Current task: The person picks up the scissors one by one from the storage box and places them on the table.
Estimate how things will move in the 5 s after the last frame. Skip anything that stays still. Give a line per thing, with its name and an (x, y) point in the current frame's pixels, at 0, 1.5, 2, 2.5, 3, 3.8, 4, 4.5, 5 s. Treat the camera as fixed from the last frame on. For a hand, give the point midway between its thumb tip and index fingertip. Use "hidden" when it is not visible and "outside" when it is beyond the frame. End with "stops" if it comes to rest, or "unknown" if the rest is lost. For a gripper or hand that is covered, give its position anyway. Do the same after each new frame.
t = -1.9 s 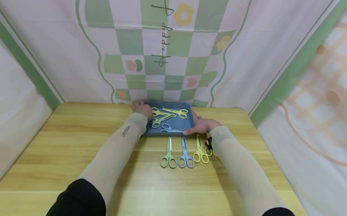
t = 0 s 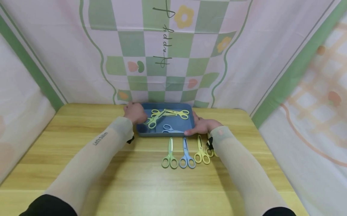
green scissors: (156, 118) (146, 149) (145, 153) (149, 153) (151, 152) (155, 153) stops
left hand: (149, 118) (140, 149) (140, 155) (149, 161) (154, 168) (161, 168) (162, 168) (163, 166) (167, 151)

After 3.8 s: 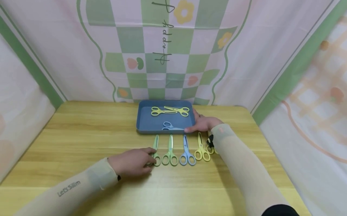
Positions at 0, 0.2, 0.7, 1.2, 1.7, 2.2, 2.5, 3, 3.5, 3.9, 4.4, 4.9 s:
blue scissors: (173, 128) (173, 128) (173, 128) (173, 128) (173, 128) (174, 127) (170, 122) (168, 121) stops
left hand: (161, 166) (162, 165) (163, 164) (167, 149) (176, 132) (178, 130) (173, 126) (169, 126) (167, 117) (166, 118) stops

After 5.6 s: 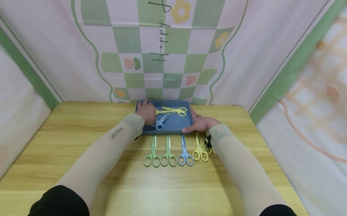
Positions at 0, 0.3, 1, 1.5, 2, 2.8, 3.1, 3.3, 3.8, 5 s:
blue scissors: (162, 121) (158, 121) (150, 119) (137, 121) (123, 130) (132, 153) (133, 152) stops
left hand: (159, 119) (157, 119) (148, 121) (136, 127) (122, 136) (128, 157) (130, 158) (132, 157) (133, 157) (158, 108)

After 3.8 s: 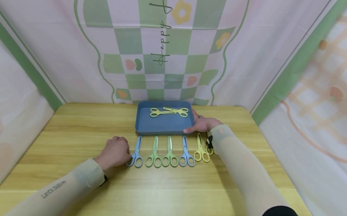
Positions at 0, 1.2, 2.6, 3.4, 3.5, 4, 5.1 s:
yellow scissors: (162, 112) (162, 112) (161, 116) (159, 118) (159, 118) (159, 118) (156, 119)
left hand: (134, 157) (159, 109) (164, 125) (159, 114) (158, 114) (158, 115) (155, 115)

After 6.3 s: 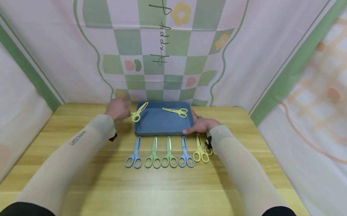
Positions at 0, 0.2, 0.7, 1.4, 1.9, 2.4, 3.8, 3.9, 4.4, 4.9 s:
yellow scissors: (138, 112) (131, 113) (121, 123) (123, 138) (129, 141) (129, 141) (129, 145) stops
left hand: (132, 114) (124, 117) (115, 126) (118, 141) (123, 146) (125, 147) (171, 110) (173, 109) (181, 114) (183, 116)

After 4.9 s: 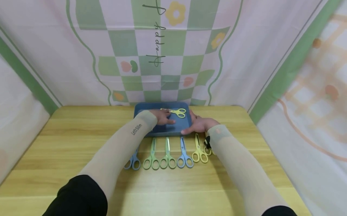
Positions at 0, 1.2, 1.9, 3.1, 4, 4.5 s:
yellow scissors: (175, 112) (168, 122) (164, 122) (157, 118) (125, 123) (108, 133)
left hand: (181, 116) (176, 124) (167, 124) (155, 117) (119, 127) (103, 137)

